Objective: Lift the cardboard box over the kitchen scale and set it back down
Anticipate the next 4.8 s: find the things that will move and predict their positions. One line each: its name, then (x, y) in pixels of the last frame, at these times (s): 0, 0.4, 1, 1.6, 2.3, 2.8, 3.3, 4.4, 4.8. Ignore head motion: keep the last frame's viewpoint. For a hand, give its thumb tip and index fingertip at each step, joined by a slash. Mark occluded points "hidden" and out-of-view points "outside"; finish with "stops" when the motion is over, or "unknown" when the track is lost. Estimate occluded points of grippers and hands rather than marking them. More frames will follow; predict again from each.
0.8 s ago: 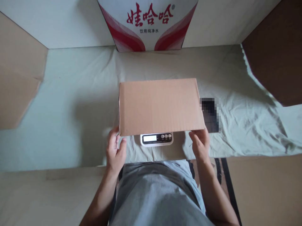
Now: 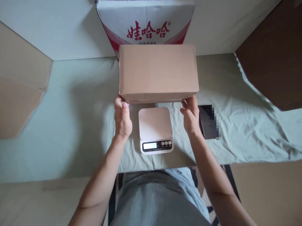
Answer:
plain brown cardboard box: (159, 72) (154, 84) (154, 83) (157, 82) (157, 110) (159, 109) (159, 109) (153, 83) (153, 83)
left hand: (124, 105)/(126, 94) (125, 108)/(126, 101) (127, 110)/(120, 100) (128, 127)/(123, 108) (128, 148)/(120, 131) (126, 144)/(123, 134) (130, 150)/(128, 136) (119, 105)/(119, 99) (135, 113)/(130, 97)
right hand: (180, 109)/(184, 93) (178, 110)/(178, 96) (181, 111)/(185, 96) (184, 122)/(187, 105) (186, 139)/(191, 122) (186, 134)/(188, 121) (187, 140)/(188, 129) (179, 110)/(184, 95) (174, 109)/(174, 95)

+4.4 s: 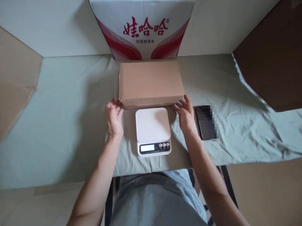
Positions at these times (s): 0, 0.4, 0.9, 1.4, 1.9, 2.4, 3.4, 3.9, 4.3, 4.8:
plain brown cardboard box: (151, 83) (150, 82) (154, 95) (156, 113) (158, 112) (163, 75) (153, 82) (157, 73) (156, 104) (157, 108)
left hand: (115, 106)/(115, 100) (132, 114)/(126, 98) (125, 136)/(120, 122) (125, 147)/(121, 135) (122, 150)/(118, 136) (130, 130)/(122, 116) (127, 115)/(118, 99) (127, 115)/(122, 98) (125, 141)/(119, 122) (124, 143)/(112, 126)
right hand: (177, 111)/(183, 95) (173, 110)/(173, 96) (182, 128)/(186, 116) (184, 140)/(190, 124) (184, 140)/(186, 130) (182, 126)/(190, 109) (175, 113)/(177, 96) (177, 109)/(182, 98) (178, 135)/(182, 123) (180, 137)/(188, 121)

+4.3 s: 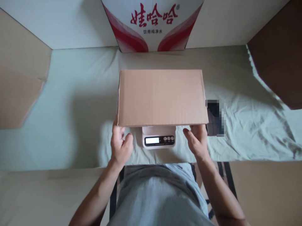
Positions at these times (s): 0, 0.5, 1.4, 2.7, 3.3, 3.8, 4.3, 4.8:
plain brown cardboard box: (162, 97) (163, 101) (165, 98) (160, 72) (167, 61) (167, 101) stops
left hand: (131, 132)/(125, 113) (129, 135)/(118, 118) (133, 139)/(130, 125) (119, 98)/(123, 93) (117, 97)/(129, 85) (126, 139)/(132, 129) (118, 134)/(122, 118) (119, 139)/(125, 129)
right hand: (184, 129)/(188, 117) (186, 131)/(195, 116) (185, 130)/(190, 121) (198, 96)/(195, 90) (205, 95)/(194, 90) (205, 133)/(196, 125) (206, 130)/(197, 125) (205, 130)/(198, 123)

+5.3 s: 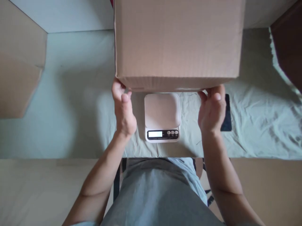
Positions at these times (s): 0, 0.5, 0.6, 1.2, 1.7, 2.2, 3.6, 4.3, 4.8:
plain brown cardboard box: (178, 39) (165, 61) (165, 61) (174, 44) (170, 94) (169, 93) (165, 58) (175, 50) (169, 92)
left hand: (125, 98)/(127, 79) (125, 90)/(126, 79) (121, 87)/(124, 77) (113, 96)/(127, 87) (123, 130)/(130, 121) (123, 124)/(126, 117) (125, 87)/(126, 79) (118, 91)/(128, 89) (119, 127)/(126, 118)
right hand: (215, 95)/(207, 80) (203, 87)/(196, 79) (205, 85)/(197, 78) (221, 96)/(205, 86) (209, 130)/(198, 123) (206, 123)/(197, 119) (193, 89)/(194, 78) (217, 89)/(210, 79) (225, 119)/(208, 107)

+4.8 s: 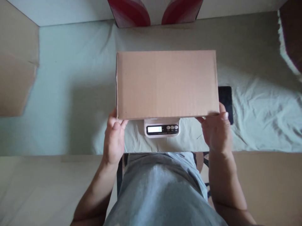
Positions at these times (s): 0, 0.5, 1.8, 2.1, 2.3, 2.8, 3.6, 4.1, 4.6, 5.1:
plain brown cardboard box: (167, 84) (165, 84) (165, 45) (163, 50) (163, 50) (162, 49) (169, 83) (168, 84) (168, 84) (177, 35)
left hand: (116, 122)/(123, 113) (127, 120)/(128, 117) unknown
right hand: (226, 112)/(209, 100) (206, 113)/(196, 110) (189, 86)/(189, 73) (191, 87)/(200, 70) (191, 87)/(198, 72) (184, 81)/(187, 72) (190, 118)/(198, 108) (191, 117)/(197, 113) (193, 120)/(197, 117) (200, 93)/(205, 78)

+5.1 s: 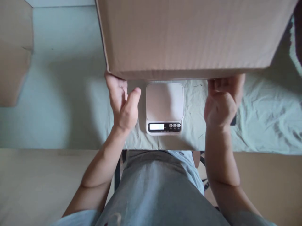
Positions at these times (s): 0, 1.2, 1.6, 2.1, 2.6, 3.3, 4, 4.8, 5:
plain brown cardboard box: (191, 25) (169, 45) (178, 29) (178, 62) (173, 78) (173, 77) (177, 31) (170, 42) (171, 41)
left hand: (142, 86)/(124, 63) (134, 86)/(122, 72) (144, 86)/(133, 62) (137, 125)/(131, 99) (135, 128)/(132, 107) (134, 128)/(131, 112) (119, 73)/(130, 60) (123, 79)/(126, 72) (122, 73)/(129, 65)
right hand: (209, 91)/(216, 76) (193, 87)/(200, 72) (194, 82)/(202, 67) (201, 119)/(210, 100) (193, 123)/(202, 111) (197, 121)/(205, 110) (201, 79)/(202, 67) (196, 82)/(199, 71) (193, 80)/(195, 69)

